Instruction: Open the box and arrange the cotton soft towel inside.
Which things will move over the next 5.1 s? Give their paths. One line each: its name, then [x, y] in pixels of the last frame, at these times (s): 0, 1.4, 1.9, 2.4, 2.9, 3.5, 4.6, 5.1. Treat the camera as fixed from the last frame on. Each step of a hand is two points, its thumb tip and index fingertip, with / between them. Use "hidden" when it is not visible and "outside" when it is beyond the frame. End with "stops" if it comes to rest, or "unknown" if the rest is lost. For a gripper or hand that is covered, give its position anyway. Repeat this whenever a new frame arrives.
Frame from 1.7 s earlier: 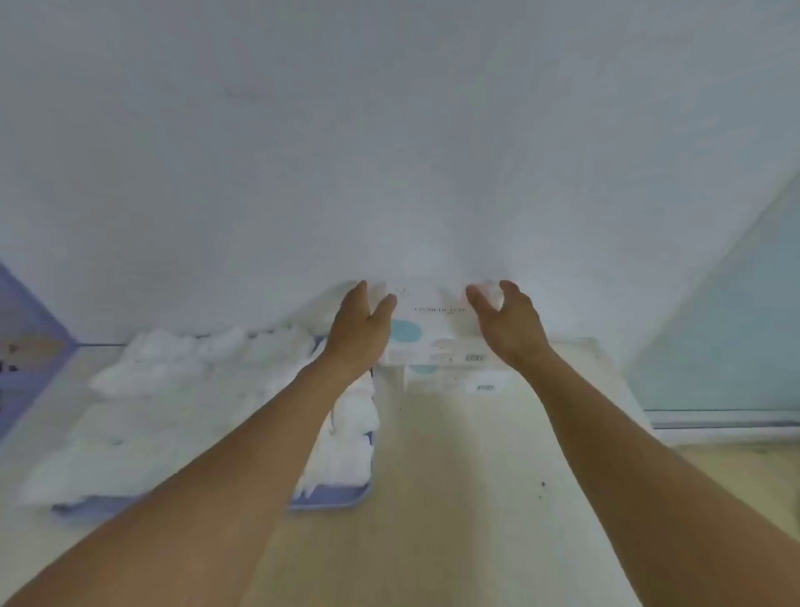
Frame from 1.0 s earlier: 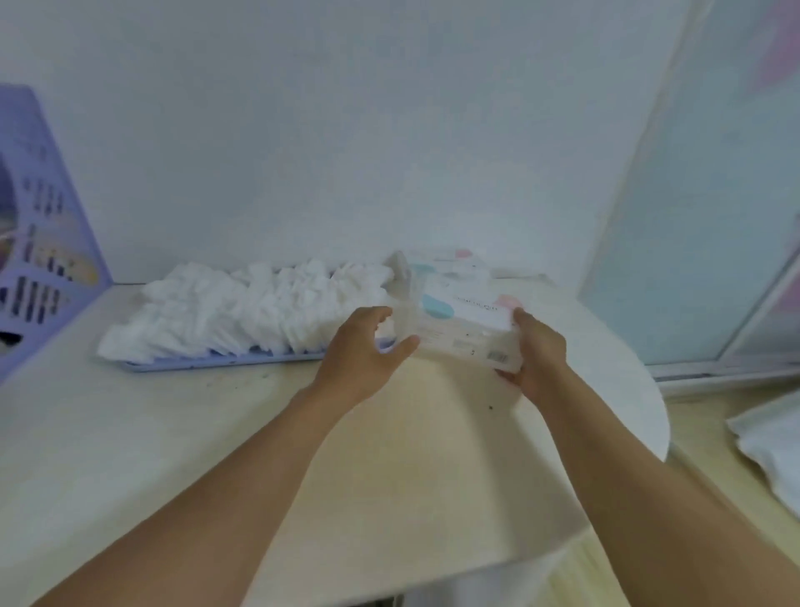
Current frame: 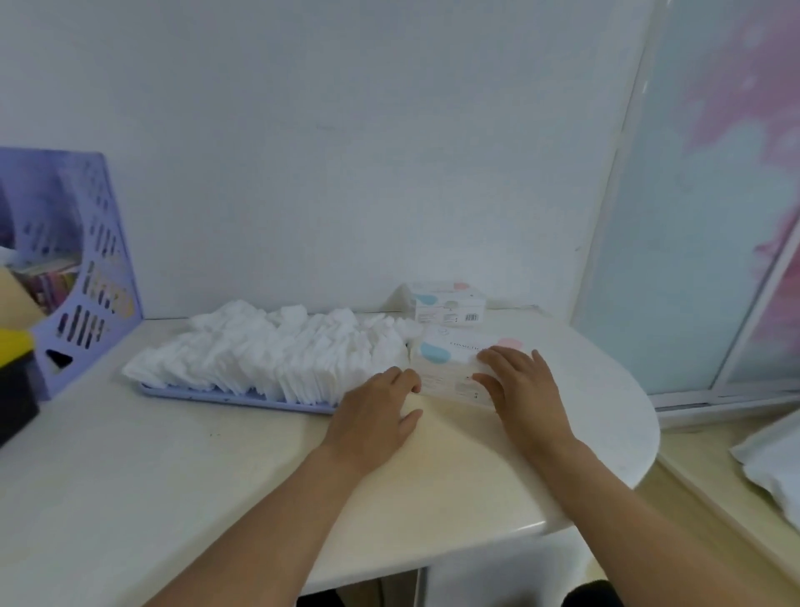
small stack of white cotton towels: hidden hidden [388, 374] [384, 375] [388, 324] [351, 335] [369, 327] [373, 328]
left hand: [420, 407]/[417, 389] [390, 410]/[383, 409] [352, 353]/[351, 357] [355, 361]/[355, 367] [350, 329]/[349, 342] [350, 327]/[355, 323] [338, 316]/[360, 324] [349, 328]/[363, 327]
right hand: [480, 377]/[483, 360] [451, 366]/[480, 405] [404, 355]/[404, 359] [363, 392]/[391, 380] [382, 314]/[387, 315] [380, 365]/[400, 367] [374, 319]/[370, 315] [381, 321]/[376, 319]

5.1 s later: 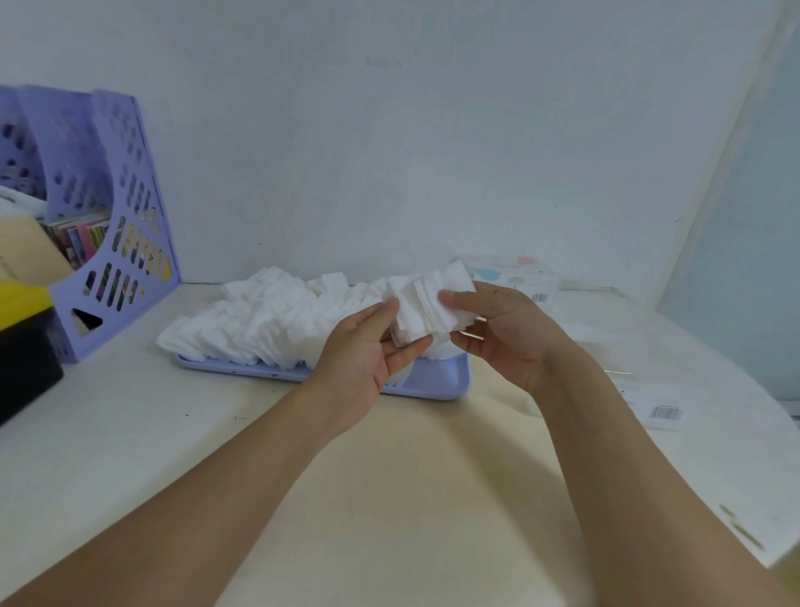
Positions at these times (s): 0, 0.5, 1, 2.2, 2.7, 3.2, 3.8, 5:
small stack of white cotton towels: [429, 304] [433, 307] [435, 328] [442, 319] [438, 329] [416, 330] [409, 307] [627, 366]
left hand: [399, 303]/[416, 302] [409, 310]/[426, 301] [414, 321]/[433, 317] [411, 328]/[404, 297] [412, 332]/[431, 314] [426, 332]/[450, 322] [410, 301]/[400, 286] [564, 399]/[524, 401]
right hand: [440, 296]/[432, 293] [441, 306]/[436, 301] [438, 329]/[426, 294] [466, 313]/[459, 276] [444, 334]/[445, 293] [417, 258]/[413, 267] [423, 290]/[419, 276] [589, 365]/[622, 343]

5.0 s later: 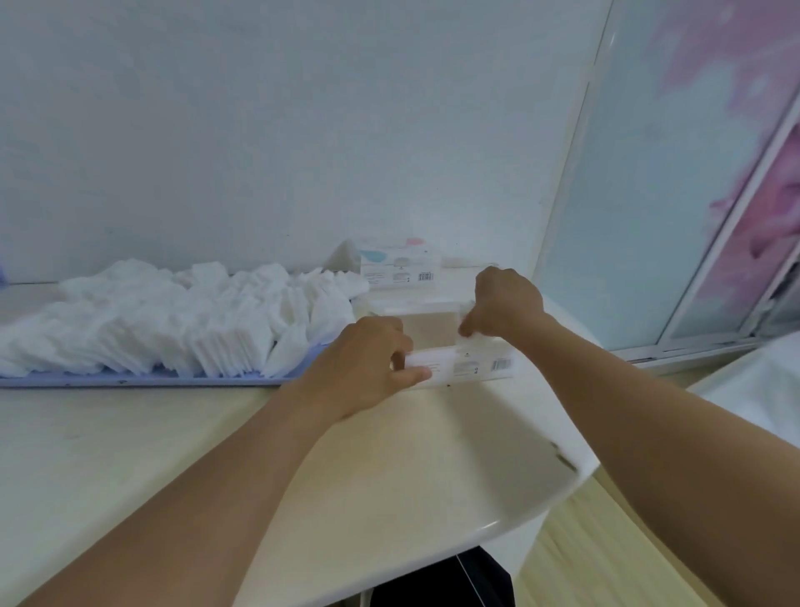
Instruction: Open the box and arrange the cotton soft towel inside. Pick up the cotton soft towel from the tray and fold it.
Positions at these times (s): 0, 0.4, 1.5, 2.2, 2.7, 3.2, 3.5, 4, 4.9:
translucent plastic box with printed lid: [444, 348] [429, 348] [419, 348] stops
small stack of white cotton towels: [490, 333] [482, 339] [459, 323] stops
small stack of white cotton towels: hidden hidden [254, 351] [258, 348] [256, 349] [252, 320] [247, 305] [256, 306] [235, 323]
left hand: [430, 370]/[394, 376] [413, 367]/[381, 374] [199, 331]/[219, 325] [228, 340]/[229, 328] [216, 345]/[223, 335] [252, 296]/[261, 293] [217, 277]/[250, 283] [220, 273]/[265, 287] [208, 269]/[286, 293]
right hand: [460, 335]/[485, 313] [456, 337]/[479, 306] [214, 311]/[270, 335] [264, 331]/[296, 325] [268, 332]/[294, 325] [248, 302]/[277, 294] [261, 284]/[259, 280] [250, 299]/[248, 280] [239, 306]/[220, 284]

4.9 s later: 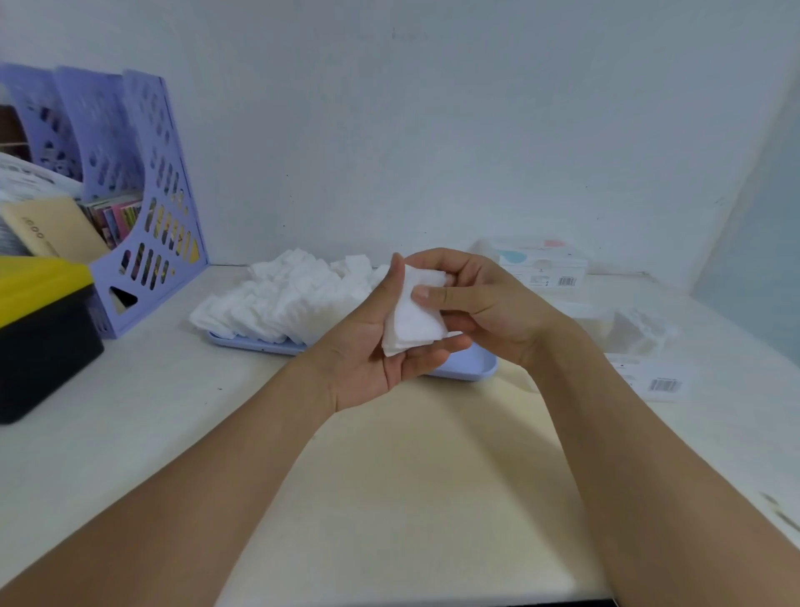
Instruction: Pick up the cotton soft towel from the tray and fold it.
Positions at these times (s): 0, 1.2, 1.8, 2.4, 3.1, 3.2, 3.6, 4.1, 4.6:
small stack of white cotton towels: [415, 310] [403, 314] [407, 314] [412, 301] [407, 300] [406, 303] [398, 308] [390, 306] [404, 319]
left hand: [404, 257]/[458, 286] [413, 273]/[436, 289] [427, 290]/[442, 293] [415, 317]/[427, 292] [401, 264]/[425, 277] [399, 260]/[428, 275] [417, 266]/[435, 284] [428, 298]/[435, 284] [414, 266]/[439, 286]
right hand: [416, 295]/[401, 273] [381, 349]/[373, 270] [410, 342]/[392, 265] [435, 299]/[413, 262] [408, 296]/[402, 256] [402, 299]/[394, 258] [397, 337]/[384, 256] [412, 324]/[399, 277] [423, 284]/[418, 287]

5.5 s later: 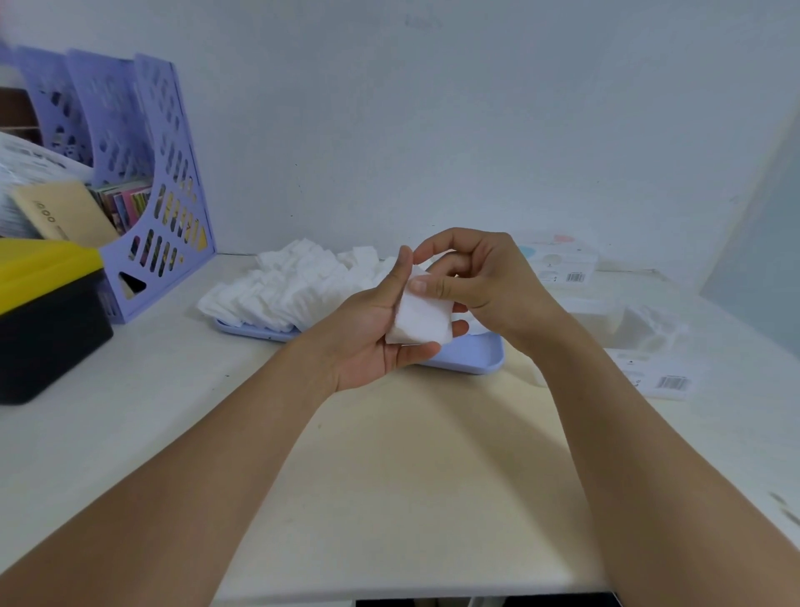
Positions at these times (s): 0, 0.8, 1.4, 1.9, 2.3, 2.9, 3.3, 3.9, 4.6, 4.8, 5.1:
small stack of white cotton towels: [420, 310] [418, 310] [420, 324] [415, 310] [414, 302] [415, 308] [416, 315] [421, 300] [424, 299] [419, 296] [416, 293]
left hand: [410, 246]/[457, 277] [407, 248]/[451, 278] [416, 260]/[467, 312] [425, 257]/[466, 300] [425, 277]/[463, 294] [430, 275]/[468, 296] [429, 299]/[448, 292] [408, 248]/[433, 269] [410, 242]/[435, 271] [397, 250]/[425, 269] [394, 259]/[411, 266]
right hand: [416, 282]/[416, 263] [427, 282]/[432, 275] [432, 289]/[431, 286] [424, 281]/[427, 268] [448, 251]/[449, 244] [433, 252]/[432, 248] [452, 245]/[448, 225] [414, 296]/[417, 274] [429, 283]/[432, 273] [430, 280]/[437, 275] [432, 273]/[437, 268]

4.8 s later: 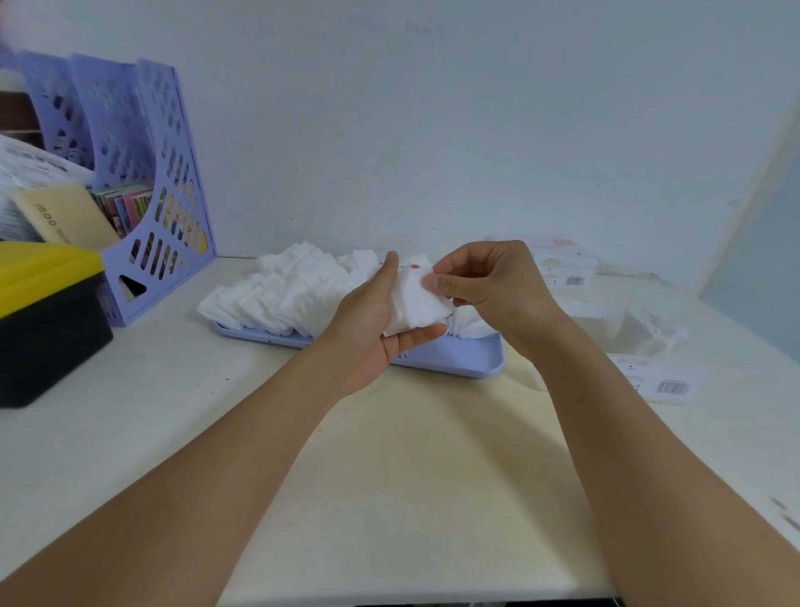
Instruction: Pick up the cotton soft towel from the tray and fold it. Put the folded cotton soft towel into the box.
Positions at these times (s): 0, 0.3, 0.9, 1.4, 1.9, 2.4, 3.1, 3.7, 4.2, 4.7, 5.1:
small stack of white cotton towels: [419, 300] [416, 297] [420, 298] [418, 295] [418, 295] [413, 293] [404, 292] [406, 286] [403, 309] [491, 268] [610, 283]
left hand: [398, 254]/[425, 273] [394, 263]/[412, 270] [402, 256]/[426, 279] [398, 266]/[425, 277] [394, 249]/[431, 275] [393, 265]/[420, 278] [373, 270]/[400, 275] [380, 252]/[414, 266] [432, 305]/[442, 295] [492, 285]/[512, 265] [592, 288]/[576, 262]
right hand: [430, 284]/[437, 279] [432, 277]/[437, 272] [440, 276]/[442, 273] [424, 300]/[432, 268] [429, 279]/[444, 271] [423, 286]/[435, 281] [416, 288]/[422, 277] [414, 283]/[430, 271] [391, 257]/[395, 233] [494, 259]/[475, 245] [611, 273]/[621, 288]

